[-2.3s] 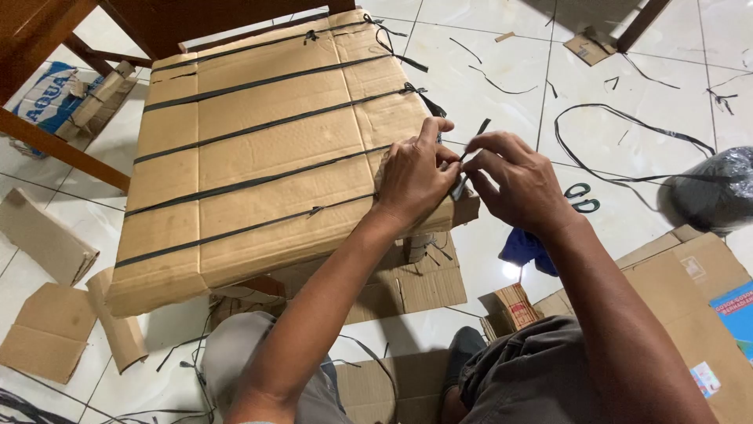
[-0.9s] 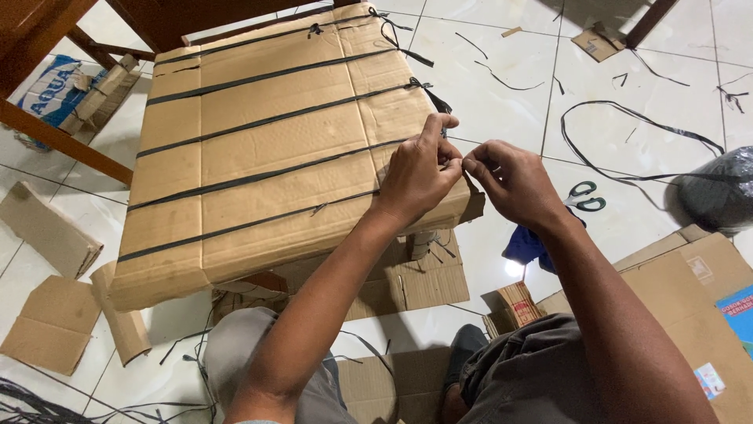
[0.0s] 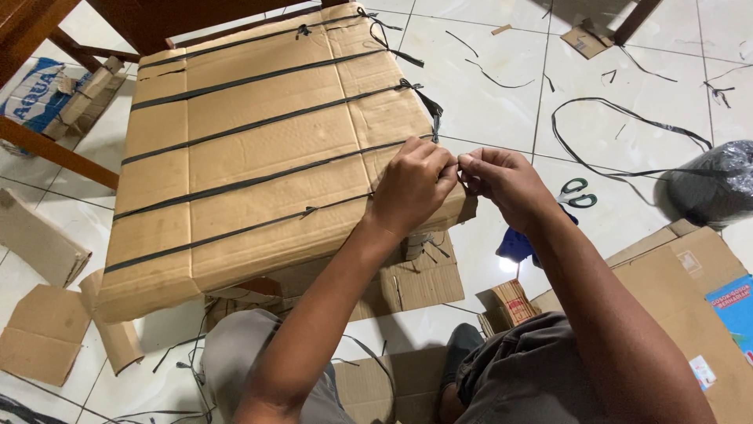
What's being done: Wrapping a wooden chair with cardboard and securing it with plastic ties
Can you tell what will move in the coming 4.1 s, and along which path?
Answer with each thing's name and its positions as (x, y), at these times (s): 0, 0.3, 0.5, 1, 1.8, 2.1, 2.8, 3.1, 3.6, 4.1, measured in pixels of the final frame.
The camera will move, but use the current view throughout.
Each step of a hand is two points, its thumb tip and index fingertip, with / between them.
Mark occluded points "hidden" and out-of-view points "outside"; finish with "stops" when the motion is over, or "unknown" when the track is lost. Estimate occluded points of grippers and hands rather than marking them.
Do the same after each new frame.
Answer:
wooden chair with cardboard-wrapped seat: (266, 139) (266, 139) (266, 139) (266, 139) (266, 139) (266, 139) (266, 139) (266, 139) (259, 132) (269, 112)
black plastic tie: (309, 211) (310, 211) (308, 211) (306, 208) (309, 209) (308, 209) (255, 225) stops
left hand: (448, 165)/(449, 169) (444, 167)/(442, 167) (440, 165)/(437, 162) (447, 171)/(437, 165) (449, 166)/(444, 163) (448, 163)/(440, 162) (364, 191)/(361, 191) (177, 214)/(176, 213) (100, 250)/(110, 247) (146, 247)/(157, 233)
right hand: (461, 159)/(463, 173) (469, 163)/(470, 170) (465, 171)/(468, 177) (467, 165)/(470, 180) (469, 176)/(472, 161) (473, 170)/(469, 164) (450, 159)/(449, 145) (374, 216)/(372, 201) (303, 269)/(278, 226) (339, 203)/(329, 160)

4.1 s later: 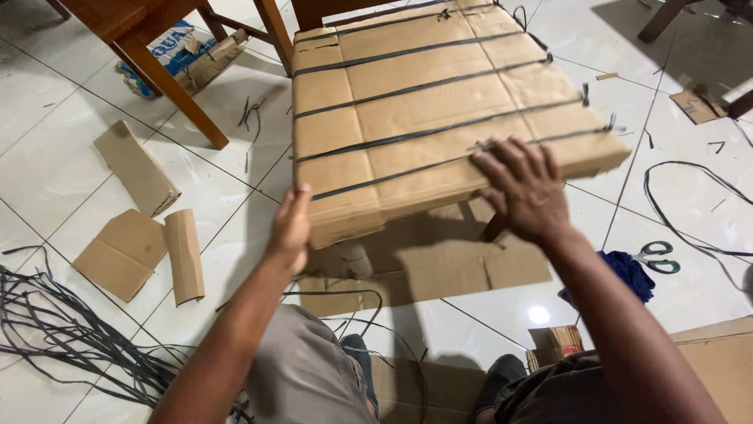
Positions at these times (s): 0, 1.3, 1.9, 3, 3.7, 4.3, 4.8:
wooden chair with cardboard-wrapped seat: (426, 100) (459, 107) (461, 118) (470, 101) (461, 111) (461, 101) (461, 101)
left hand: (305, 185)/(303, 179) (506, 248)/(487, 233) (454, 244)/(454, 247) (356, 142)/(334, 137) (370, 152)/(328, 151) (613, 272)/(591, 228) outside
right hand: (474, 190)/(475, 150) (561, 149)/(592, 126) (575, 154)/(599, 145) (598, 194)/(627, 165) (623, 203)/(634, 184) (692, 269)/(677, 254) (676, 415)/(679, 416)

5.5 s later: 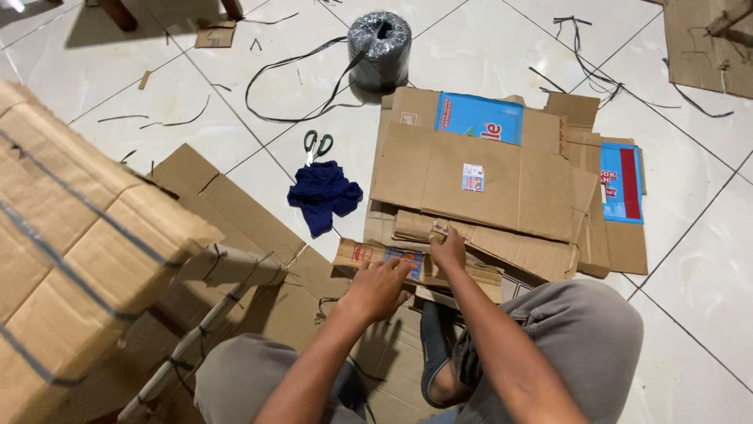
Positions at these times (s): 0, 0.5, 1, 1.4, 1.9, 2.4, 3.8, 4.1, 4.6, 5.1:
large folded cardboard sheet: (591, 212) (591, 212) (591, 212) (591, 212) (591, 212) (591, 212) (588, 224) (578, 245) (593, 250) (599, 258)
small flattened cardboard with grey tape patch: (494, 244) (494, 244) (482, 240) (485, 244) (464, 256) (458, 259) (471, 236) (472, 238) (487, 229) (505, 218)
flattened cardboard box with blue label and white sticker: (474, 160) (474, 160) (474, 160) (462, 158) (465, 159) (511, 148) (511, 148) (511, 148) (496, 141) (498, 138)
left hand: (402, 294)/(406, 271) (392, 283)/(397, 260) (399, 277)/(407, 256) (400, 276)/(406, 258) (399, 277)/(401, 262) (403, 289)/(411, 268) (462, 286)/(477, 258) (449, 241)/(457, 223) (417, 207)/(407, 209) (434, 206)/(431, 195)
right hand: (432, 239)/(447, 228) (435, 254)/(440, 241) (493, 254)/(511, 256) (459, 253)/(462, 246) (445, 276)/(456, 273) (491, 290)/(492, 292) (450, 263)/(453, 264) (448, 269)/(454, 270) (471, 258)/(473, 262) (466, 249)/(455, 253)

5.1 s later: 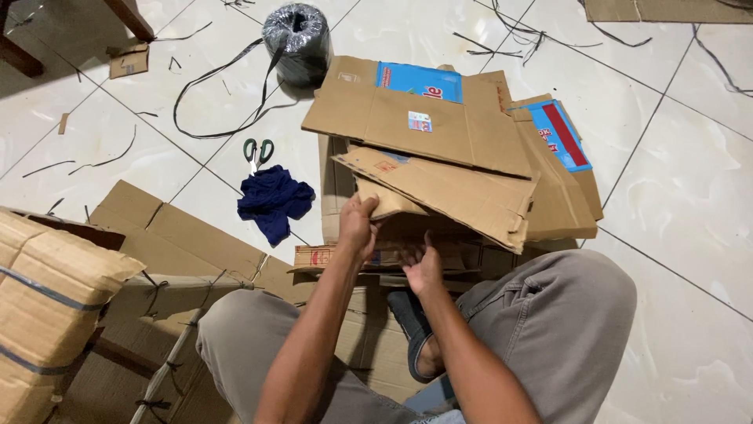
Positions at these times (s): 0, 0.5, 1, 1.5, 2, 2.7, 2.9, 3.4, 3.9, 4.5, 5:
large folded cardboard sheet: (535, 206) (515, 209) (462, 215) (448, 229) (397, 206) (338, 180) (308, 159) outside hidden hidden hidden
small flattened cardboard with grey tape patch: (445, 191) (455, 198) (436, 150) (430, 168) (446, 196) (414, 179) (386, 169) stops
flattened cardboard box with blue label and white sticker: (421, 114) (422, 123) (402, 71) stops
left hand: (376, 196)/(372, 186) (373, 209)/(339, 208) (345, 211)/(348, 203) (315, 248)/(330, 235) (292, 221)/(317, 216) (318, 230)/(325, 217) (266, 207)/(286, 205) unknown
right hand: (423, 229)/(415, 235) (434, 228)/(435, 228) (417, 248)/(407, 242) (371, 330)/(362, 282) (375, 235)/(341, 201) (291, 224)/(287, 187) (244, 209)/(196, 170) unknown

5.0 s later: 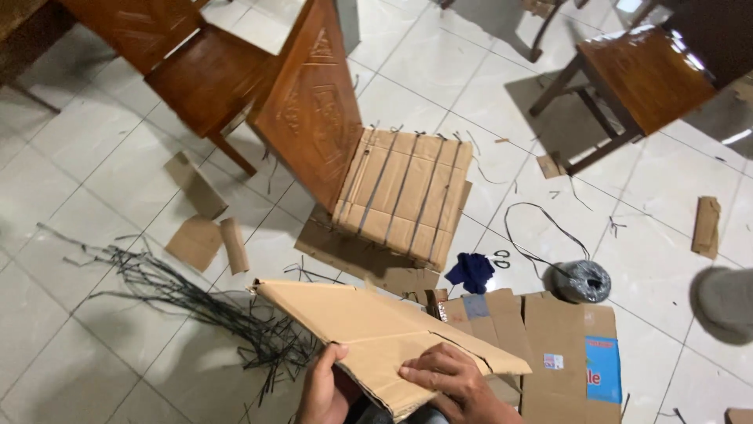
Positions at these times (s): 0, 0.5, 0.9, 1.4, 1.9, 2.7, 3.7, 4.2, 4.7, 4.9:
large folded cardboard sheet: (382, 336) (241, 290) (181, 271) (176, 267) (152, 264) (211, 244) (170, 273) (186, 265) (229, 183) (253, 143)
left hand: (342, 352)/(355, 340) (236, 344)/(239, 331) (170, 329)/(180, 308) (140, 333)/(156, 310) (133, 321)/(141, 306) (143, 296)/(146, 275) (124, 358)/(132, 328) (129, 343)/(130, 305) (161, 274)/(160, 243) (180, 248)/(174, 218)
right hand: (418, 388)/(397, 374) (340, 295)/(340, 290) (295, 274)/(304, 276) (318, 256)/(317, 253) (282, 249)/(292, 251) (332, 275)/(329, 267) (189, 208)/(207, 186) (219, 196)/(225, 170) (278, 99)/(282, 81) (308, 66)/(315, 54)

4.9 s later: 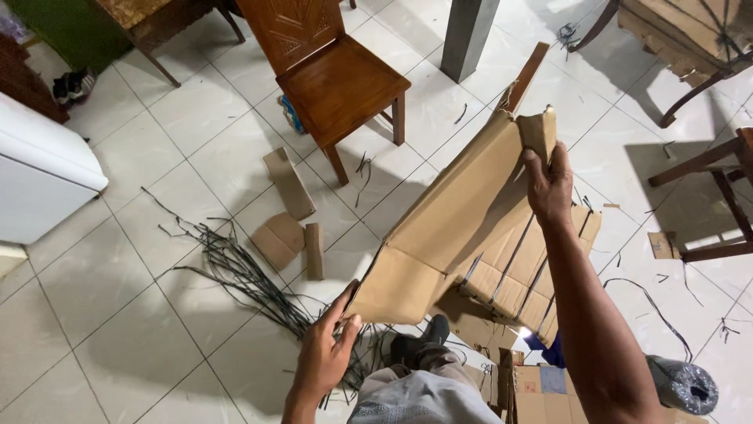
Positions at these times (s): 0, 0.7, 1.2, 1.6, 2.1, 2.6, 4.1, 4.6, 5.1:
large folded cardboard sheet: (453, 224) (477, 167) (483, 136) (477, 133) (468, 111) (465, 104) (464, 116) (470, 119) (470, 102)
left hand: (357, 321)/(353, 284) (443, 246)/(443, 221) (458, 227)/(424, 184) (429, 218)/(429, 188) (425, 203)/(442, 159) (427, 181)/(448, 138) (416, 209)/(418, 161) (385, 168)/(405, 157) (392, 169)/(408, 162)
right hand: (528, 154)/(534, 140) (494, 170)/(508, 147) (461, 221)/(468, 186) (414, 254)/(453, 190) (419, 224)/(451, 176) (426, 211)/(459, 151) (418, 216)/(454, 182) (454, 240)/(458, 232) (429, 234)/(442, 209)

